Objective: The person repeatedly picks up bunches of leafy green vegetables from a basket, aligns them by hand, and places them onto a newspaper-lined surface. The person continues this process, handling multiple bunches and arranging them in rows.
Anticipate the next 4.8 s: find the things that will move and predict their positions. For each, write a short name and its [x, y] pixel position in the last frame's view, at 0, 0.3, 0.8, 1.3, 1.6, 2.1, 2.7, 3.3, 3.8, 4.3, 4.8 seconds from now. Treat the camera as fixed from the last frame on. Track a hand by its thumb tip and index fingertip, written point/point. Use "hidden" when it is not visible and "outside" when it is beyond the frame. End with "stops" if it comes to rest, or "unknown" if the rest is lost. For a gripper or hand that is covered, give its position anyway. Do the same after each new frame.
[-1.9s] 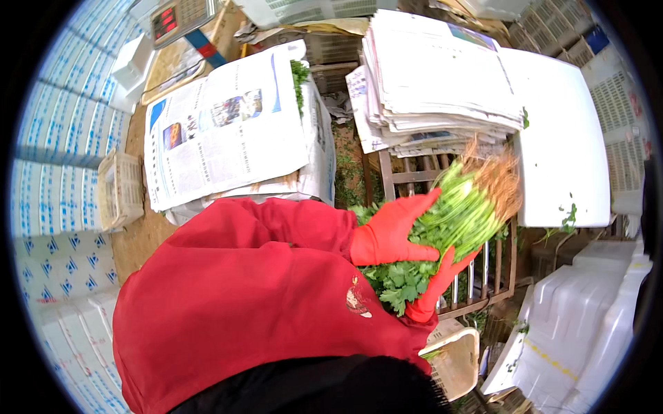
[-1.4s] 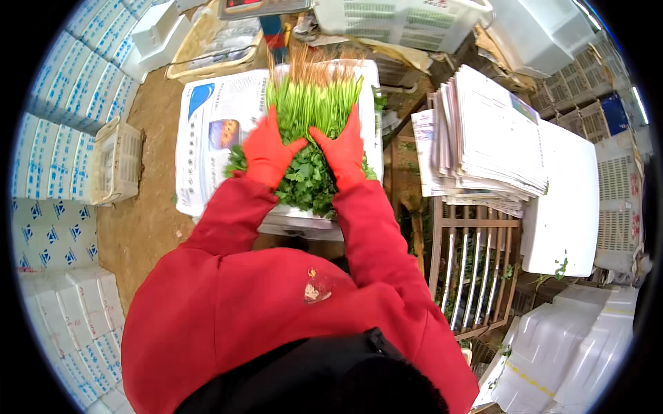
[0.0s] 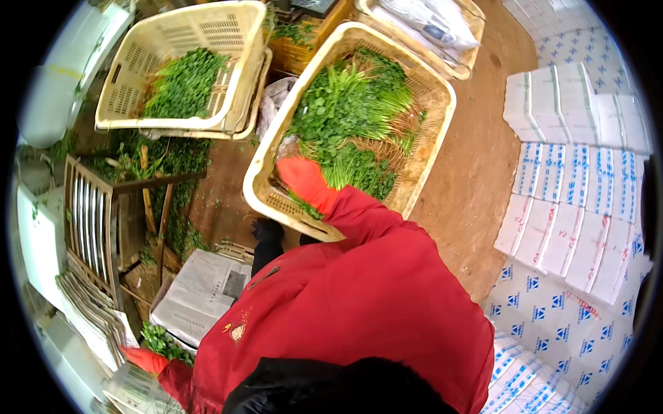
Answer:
bunch of leafy greens with roots: [326, 103] [326, 103] [328, 94] [331, 97] [326, 94] [304, 115] [286, 150] [176, 297] [140, 316] [95, 266] [116, 241]
right hand: [280, 170]/[287, 176] [356, 110]/[366, 106] [338, 62]/[357, 66] [345, 43]/[339, 49] [331, 55]/[332, 48] [355, 55]/[346, 57] [314, 93]/[313, 90] [197, 331]/[114, 252] [114, 339]/[81, 306] [69, 280]/[53, 252] [72, 238]/[79, 226]

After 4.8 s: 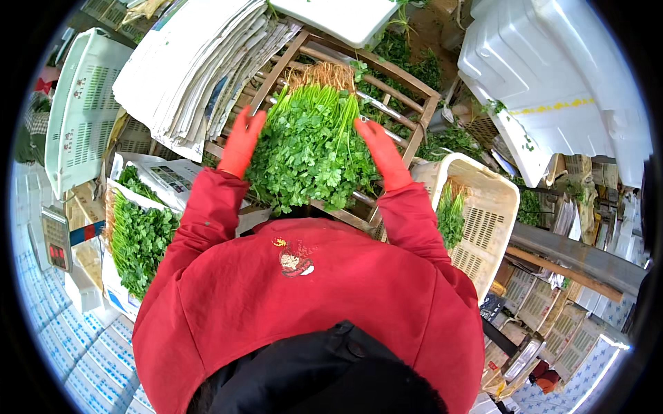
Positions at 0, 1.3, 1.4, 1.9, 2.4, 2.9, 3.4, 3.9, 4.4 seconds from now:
bunch of leafy greens with roots: [311, 140] [310, 122] [314, 118] [311, 121] [327, 146] [344, 148] [356, 135] [478, 139] [487, 128]
bunch of leafy greens with roots: hidden hidden hidden hidden [264, 112] [264, 112] [281, 93] [291, 126] [269, 109]
left hand: [269, 118]/[259, 107] [345, 190]/[362, 179] [346, 189]/[364, 178] [338, 147]/[347, 131] [333, 115]/[336, 95] [337, 111]/[334, 98] [320, 106]/[324, 104] [317, 124]/[320, 118] [305, 130]/[303, 126]
right hand: [355, 121]/[360, 119] [384, 108]/[392, 103] [406, 101]/[408, 100] [375, 106]/[376, 111] [339, 84]/[355, 102] [355, 91]/[351, 98] [346, 100]/[342, 92] [527, 140]/[517, 124] [514, 105]/[517, 108]

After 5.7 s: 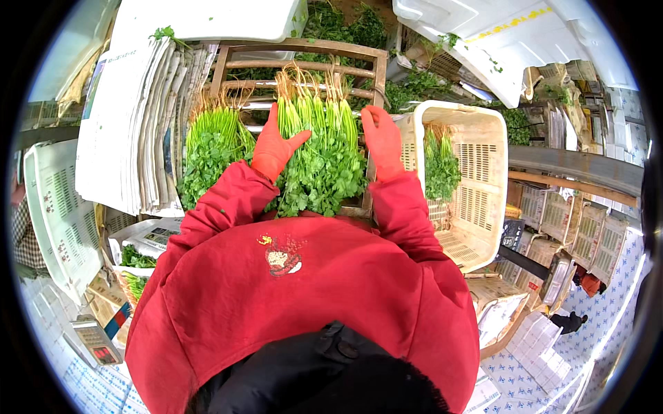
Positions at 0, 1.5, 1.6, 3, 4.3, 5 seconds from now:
bunch of leafy greens with roots: [319, 145] [332, 160] [332, 159] [338, 166] [320, 142] [321, 135]
left hand: [308, 135]/[274, 104] [316, 128]/[310, 109] [316, 131]/[311, 110] [332, 137]/[338, 119] [315, 127]/[273, 107] [345, 143]/[344, 112]
right hand: [361, 113]/[367, 109] [353, 113]/[349, 106] [359, 113]/[355, 101] [352, 114]/[349, 100] [320, 103]/[322, 91] [347, 70]/[339, 61]

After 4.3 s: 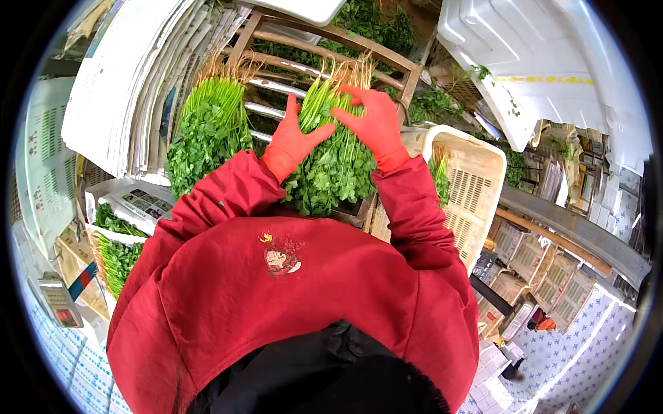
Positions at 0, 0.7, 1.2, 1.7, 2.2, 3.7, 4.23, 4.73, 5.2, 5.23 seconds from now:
bunch of leafy greens with roots: [331, 145] [332, 139] [330, 128] [333, 132] [329, 135] [286, 167] [141, 345] [156, 319] [145, 317] [145, 317]
left hand: [331, 129]/[288, 95] [359, 154]/[367, 123] [361, 169]/[378, 152] [362, 169]/[381, 150] [375, 166]/[382, 157] [281, 198]/[235, 162] [139, 368]/[126, 370] [150, 337]/[142, 344] [209, 362]/[184, 347] [224, 355]/[203, 336]
right hand: [342, 105]/[346, 92] [376, 77]/[370, 65] [392, 79]/[382, 62] [398, 111]/[392, 97] [396, 124]/[392, 119] [279, 181]/[290, 134] [125, 366]/[109, 354] [171, 375]/[163, 373] [210, 302]/[193, 286] [220, 290]/[203, 272]

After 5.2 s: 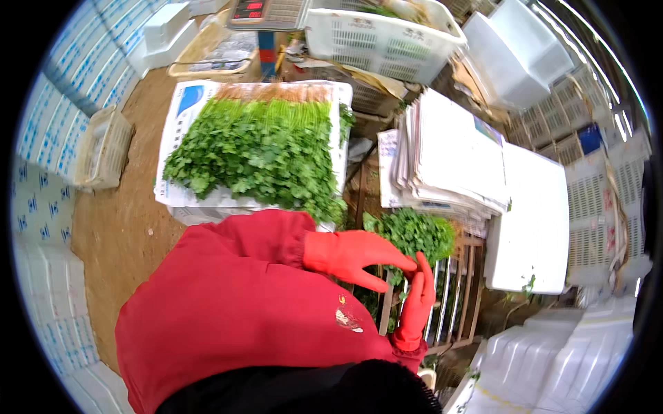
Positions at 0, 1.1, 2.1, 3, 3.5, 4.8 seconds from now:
bunch of leafy greens with roots: [412, 236] [433, 263] [443, 281] [438, 289] [510, 307] [451, 288]
left hand: [382, 291]/[412, 269] [423, 268]/[433, 261] [456, 282]/[469, 265] [457, 272]/[457, 273] [446, 271]/[448, 270] [449, 291]/[456, 295]
right hand: [421, 273]/[420, 255] [453, 293]/[452, 296] [470, 268]/[468, 267] [468, 286]/[463, 286] [539, 319]/[537, 321] [426, 293]/[432, 292]

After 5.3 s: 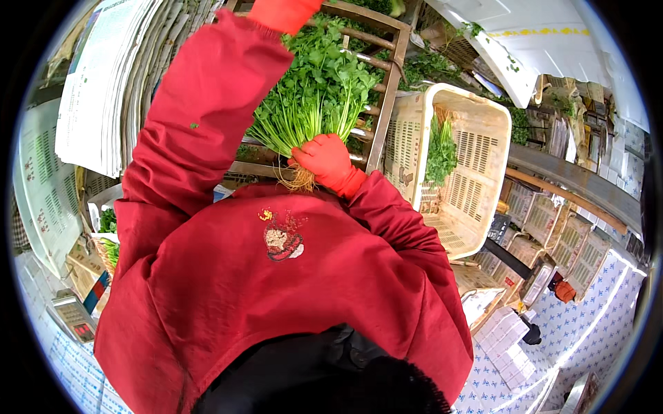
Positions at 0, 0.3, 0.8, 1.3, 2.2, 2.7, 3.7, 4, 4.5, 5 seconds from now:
bunch of leafy greens with roots: [311, 101] [311, 104] [298, 113] [304, 110] [296, 107] [294, 106] [304, 127] [303, 121] [303, 126] [292, 130]
left hand: outside [340, 88]/[352, 87] [302, 95]/[276, 50] [292, 94]/[255, 63] [334, 149]/[344, 131] [334, 152]/[343, 135] [298, 107]/[270, 80] [295, 109]/[262, 83] [300, 108]/[264, 84] [280, 108]/[268, 78]
right hand: [294, 165]/[296, 153] [304, 155]/[309, 147] [307, 30]/[317, 28] [343, 90]/[363, 73] [351, 28]/outside [313, 42]/[313, 37] [296, 69]/[289, 52] [296, 67]/[298, 59] [292, 71]/[299, 68] [302, 75]/[306, 72]

